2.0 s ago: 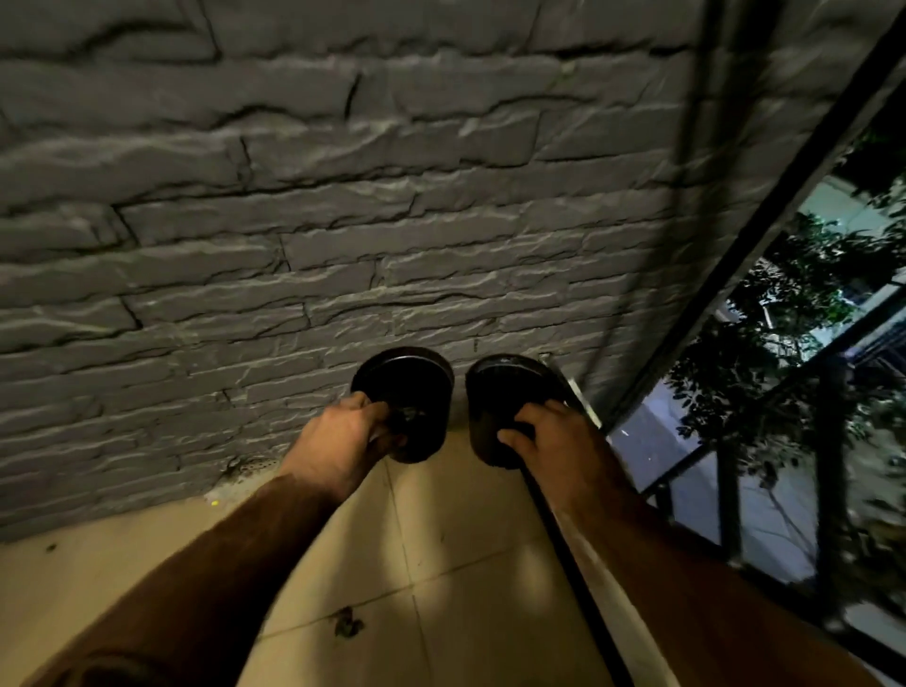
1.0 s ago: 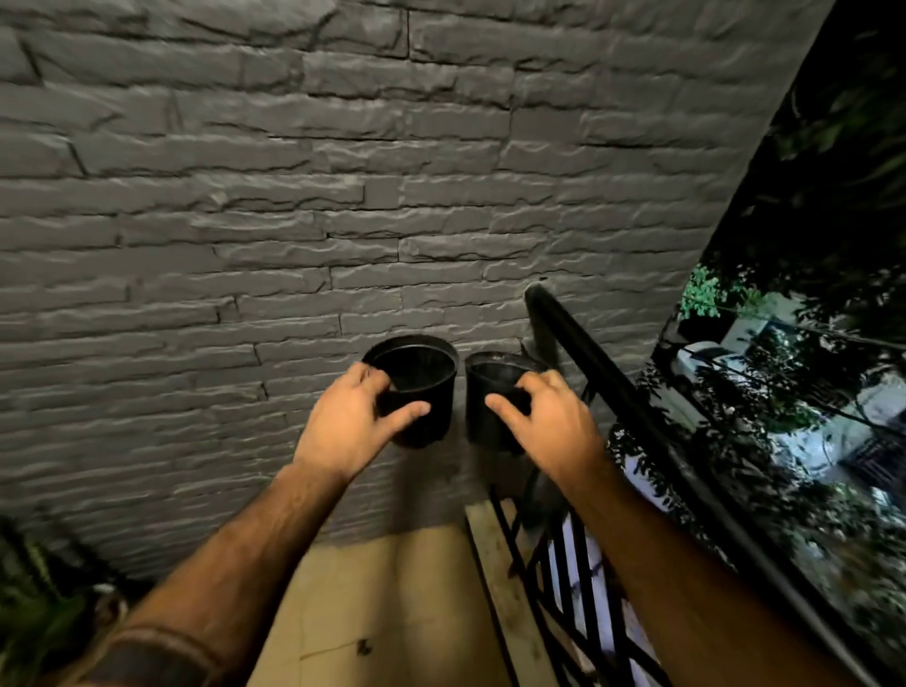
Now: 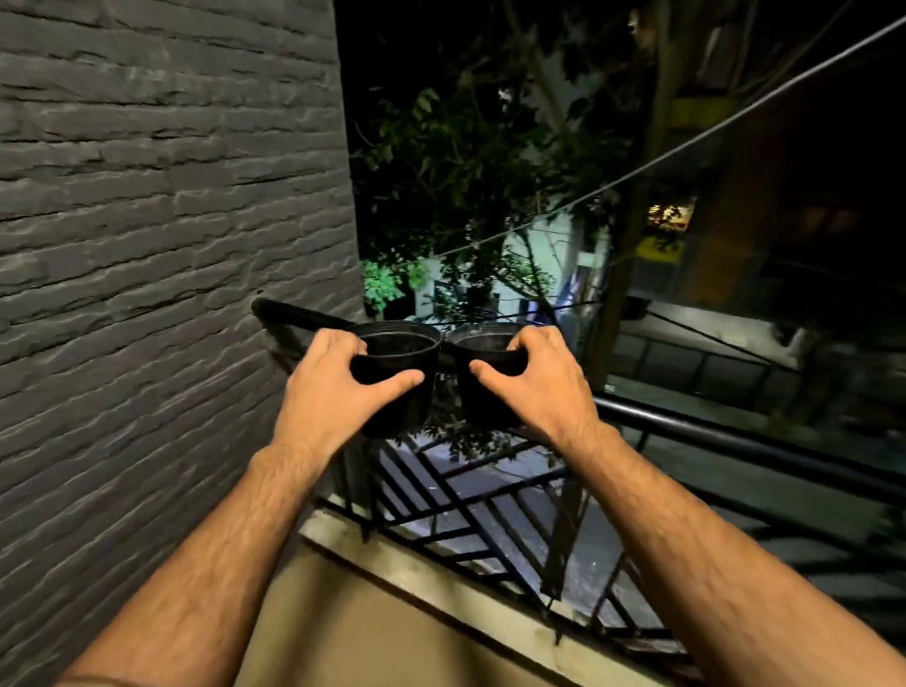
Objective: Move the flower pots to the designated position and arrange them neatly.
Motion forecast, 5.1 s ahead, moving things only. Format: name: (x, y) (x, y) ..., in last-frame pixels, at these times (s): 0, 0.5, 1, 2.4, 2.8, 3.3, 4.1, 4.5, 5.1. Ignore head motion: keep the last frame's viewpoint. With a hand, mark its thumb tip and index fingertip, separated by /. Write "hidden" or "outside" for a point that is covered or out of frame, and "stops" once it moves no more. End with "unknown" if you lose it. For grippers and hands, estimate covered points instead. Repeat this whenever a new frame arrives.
black plastic flower pot: (396, 373) (711, 431) outside hidden hidden hidden hidden hidden outside
black plastic flower pot: (491, 373) (844, 463) outside hidden hidden hidden hidden hidden outside
left hand: (419, 373)/(371, 364) (762, 451)/(694, 435) outside unknown
right hand: (473, 364)/(511, 359) (848, 461)/(893, 485) outside unknown

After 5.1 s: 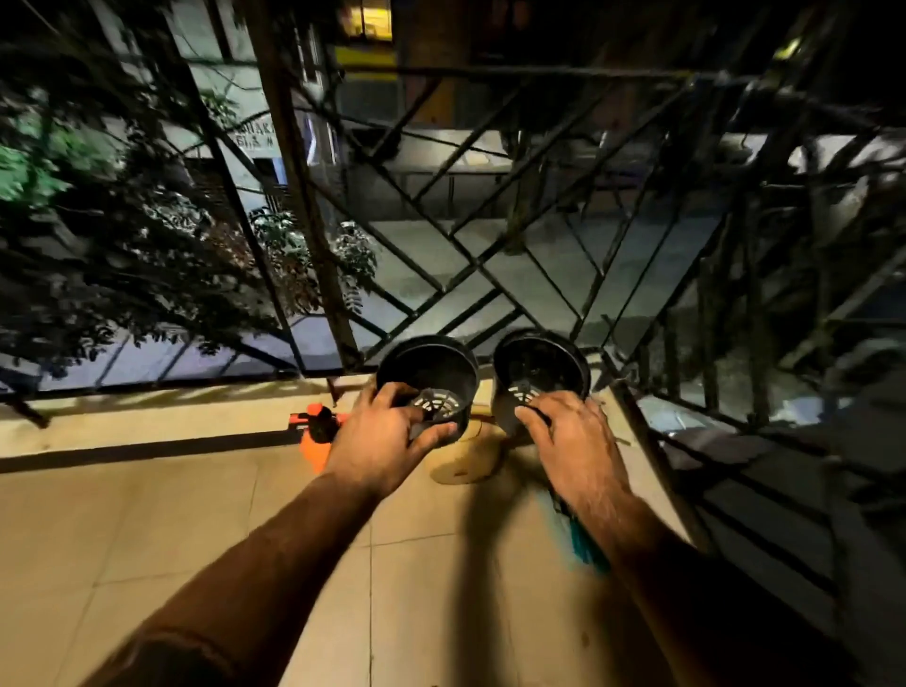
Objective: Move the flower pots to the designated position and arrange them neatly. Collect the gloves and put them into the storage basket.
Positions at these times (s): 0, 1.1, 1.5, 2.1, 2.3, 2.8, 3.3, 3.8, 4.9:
black plastic flower pot: (429, 384) (403, 507) stops
black plastic flower pot: (538, 380) (491, 496) (482, 506) (478, 504) (478, 504) (478, 504) (478, 504) (478, 504) hidden
left hand: (446, 434)/(430, 418) (413, 529)/(402, 518) (413, 535)/(402, 526) (427, 535)/(405, 481) (431, 526)/(406, 467) (425, 500)/(406, 424) (448, 307)/(422, 182) unknown
right hand: (517, 415)/(521, 413) (477, 515)/(483, 508) (467, 526)/(472, 522) (447, 519)/(485, 487) (442, 511)/(477, 477) (442, 479)/(476, 425) (497, 290)/(567, 231) unknown

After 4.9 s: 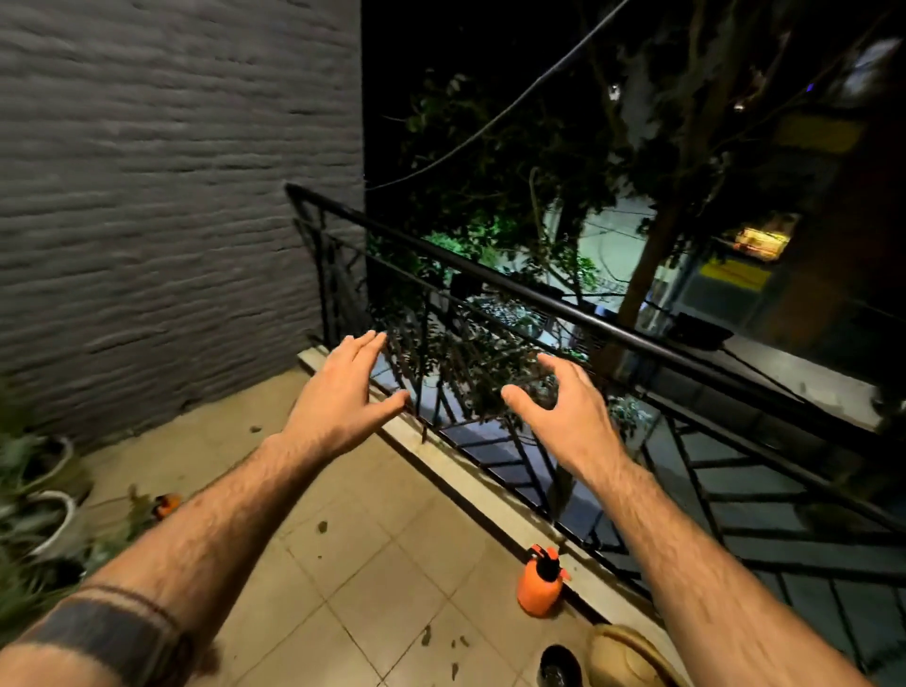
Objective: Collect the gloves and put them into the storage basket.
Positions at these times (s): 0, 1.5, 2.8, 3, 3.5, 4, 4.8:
left hand: (408, 389)/(379, 326) (161, 281)/(111, 256) (181, 367)/(146, 359) (192, 417)/(163, 412) (188, 493)/(163, 493) (199, 510)/(183, 513) (188, 494)/(190, 495)
right hand: (508, 384)/(540, 351) (221, 252)/(227, 233) (195, 348)/(191, 332) (201, 396)/(196, 379) (215, 478)/(207, 462) (232, 505)/(230, 488) (230, 476)/(232, 480)

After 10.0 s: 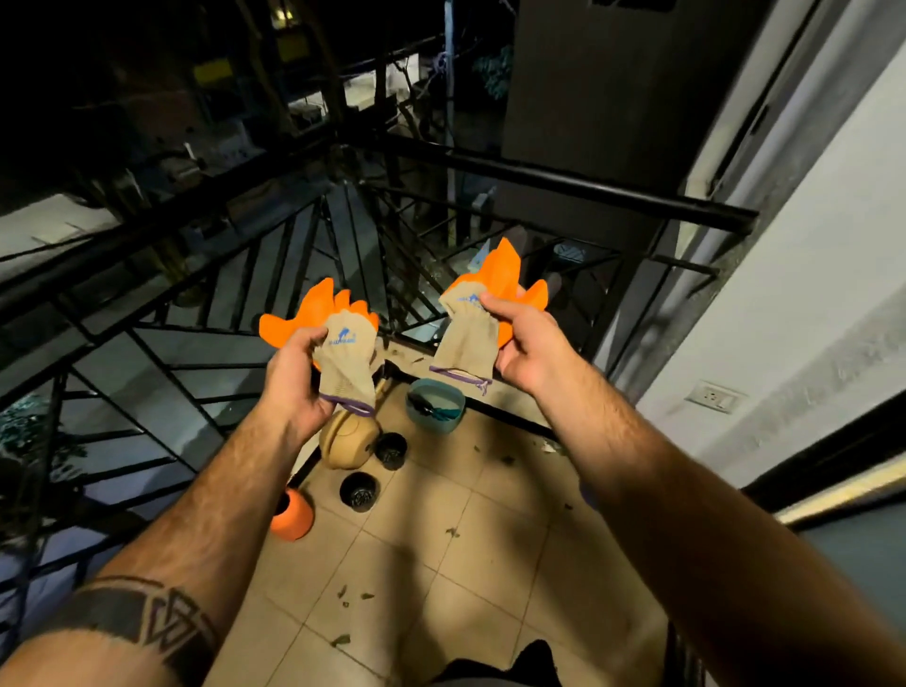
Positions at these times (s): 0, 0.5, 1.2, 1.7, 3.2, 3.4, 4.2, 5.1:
orange and grey gardening glove: (338, 347) (388, 334) (423, 313) (425, 283) (400, 280) (406, 301) (409, 389) (415, 406)
orange and grey gardening glove: (478, 313) (521, 299) (553, 267) (525, 240) (472, 254) (469, 287) (444, 377) (437, 406)
left hand: (332, 333)/(344, 331) (387, 321)/(396, 325) (414, 291)/(425, 297) (417, 261)/(431, 268) (389, 268)/(401, 273) (397, 292)/(412, 294) (402, 383)/(407, 381) (408, 400)/(413, 395)
right hand: (478, 304)/(488, 288) (515, 288)/(520, 277) (535, 263)/(537, 255) (514, 240)/(518, 233) (473, 259)/(464, 251) (470, 296)/(466, 289) (446, 378)/(446, 380) (436, 403)/(437, 399)

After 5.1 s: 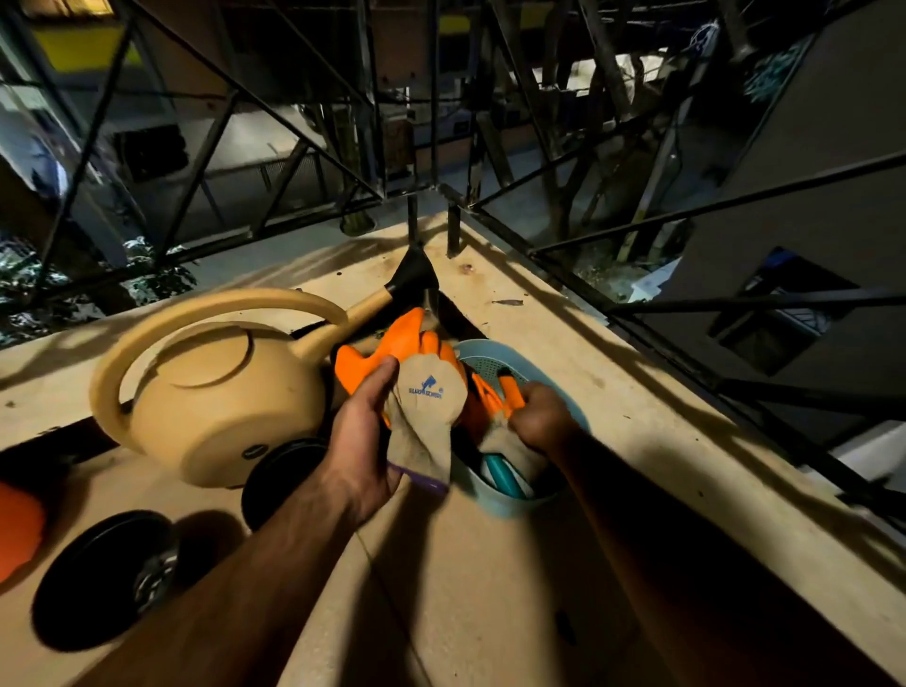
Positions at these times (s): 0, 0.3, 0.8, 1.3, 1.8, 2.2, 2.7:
orange and grey gardening glove: (418, 394) (441, 407) (489, 410) (524, 384) (504, 420) (487, 400) (483, 397)
left hand: (398, 360)/(434, 357) (428, 376)/(453, 378) (455, 374)/(462, 380) (485, 369)/(466, 345) (482, 425)/(492, 400) (501, 453)/(493, 421) (493, 447)/(490, 405)
right hand: (506, 418)/(513, 409) (515, 379)/(524, 380) (510, 427)/(502, 414) (549, 394)/(538, 354) (539, 432)/(520, 391) (508, 448)/(504, 410) (492, 441)/(496, 404)

